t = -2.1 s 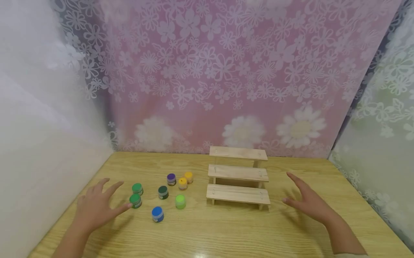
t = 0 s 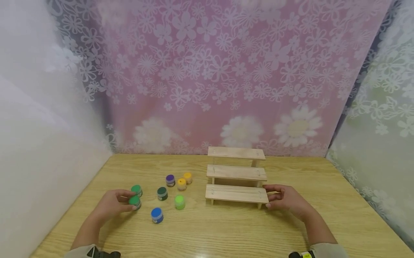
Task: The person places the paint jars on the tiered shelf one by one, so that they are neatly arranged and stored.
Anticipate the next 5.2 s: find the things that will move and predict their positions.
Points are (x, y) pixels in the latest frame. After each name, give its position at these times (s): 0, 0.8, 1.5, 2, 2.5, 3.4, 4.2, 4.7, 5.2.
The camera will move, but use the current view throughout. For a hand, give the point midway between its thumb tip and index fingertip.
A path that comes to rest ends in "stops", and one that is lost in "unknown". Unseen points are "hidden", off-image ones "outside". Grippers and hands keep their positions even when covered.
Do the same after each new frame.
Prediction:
green paint jar: (135, 202) (142, 197) (151, 191) (161, 187) (173, 185) (195, 178) (211, 174) (223, 170) (234, 167)
left hand: (142, 201) (149, 194) (159, 189) (169, 185) (180, 182) (202, 177) (218, 173) (229, 169) (242, 166)

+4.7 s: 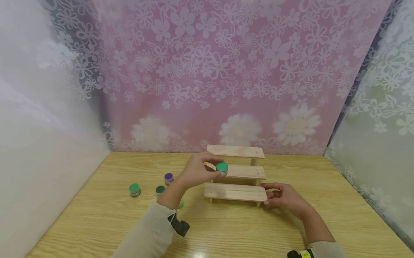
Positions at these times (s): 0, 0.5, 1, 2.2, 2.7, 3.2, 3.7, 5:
green paint jar: (222, 168) (233, 166) (240, 161) (255, 149) (257, 148) (253, 148) stops
left hand: (228, 168) (241, 165) (247, 159) (261, 147) (262, 146) (259, 147) (258, 147) (251, 147)

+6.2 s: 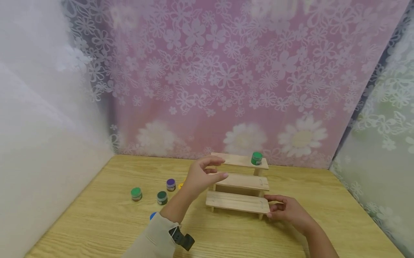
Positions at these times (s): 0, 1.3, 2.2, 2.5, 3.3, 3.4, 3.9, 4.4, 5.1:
blue paint jar: (153, 216) (153, 216) (153, 216) (153, 216) (153, 216) (153, 216) (156, 220) (157, 218) (161, 211)
left hand: (230, 167) (193, 180) (177, 190) (173, 192) (166, 210) (166, 212) (163, 218) (164, 215) (168, 209)

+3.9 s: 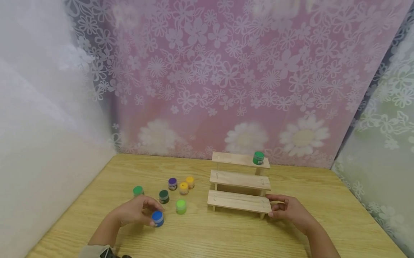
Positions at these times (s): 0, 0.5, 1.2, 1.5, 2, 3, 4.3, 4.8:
blue paint jar: (158, 219) (159, 216) (163, 210) (166, 205) (169, 198) (184, 192) (208, 176) (217, 173)
left hand: (165, 216) (166, 214) (170, 207) (172, 203) (175, 197) (191, 190) (214, 175) (223, 170)

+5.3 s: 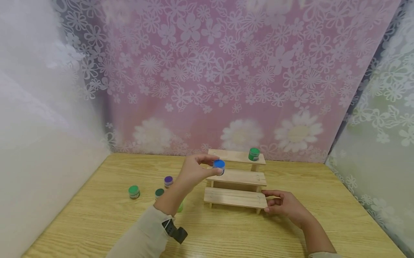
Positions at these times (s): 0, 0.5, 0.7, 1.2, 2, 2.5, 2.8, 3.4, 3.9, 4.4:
blue paint jar: (219, 167) (225, 164) (227, 163) (231, 162) (234, 155) (233, 153) stops
left hand: (226, 164) (231, 162) (233, 161) (237, 159) (240, 153) (240, 151) stops

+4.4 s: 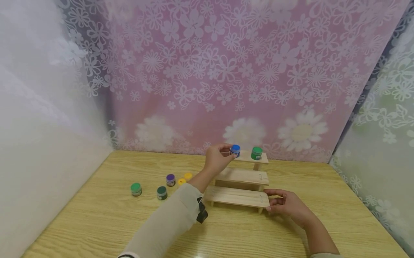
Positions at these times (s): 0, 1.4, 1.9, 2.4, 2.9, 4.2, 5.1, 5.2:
left hand: (240, 151) (232, 158) (224, 162) (218, 165) (207, 168) (173, 168) (157, 169) (155, 169)

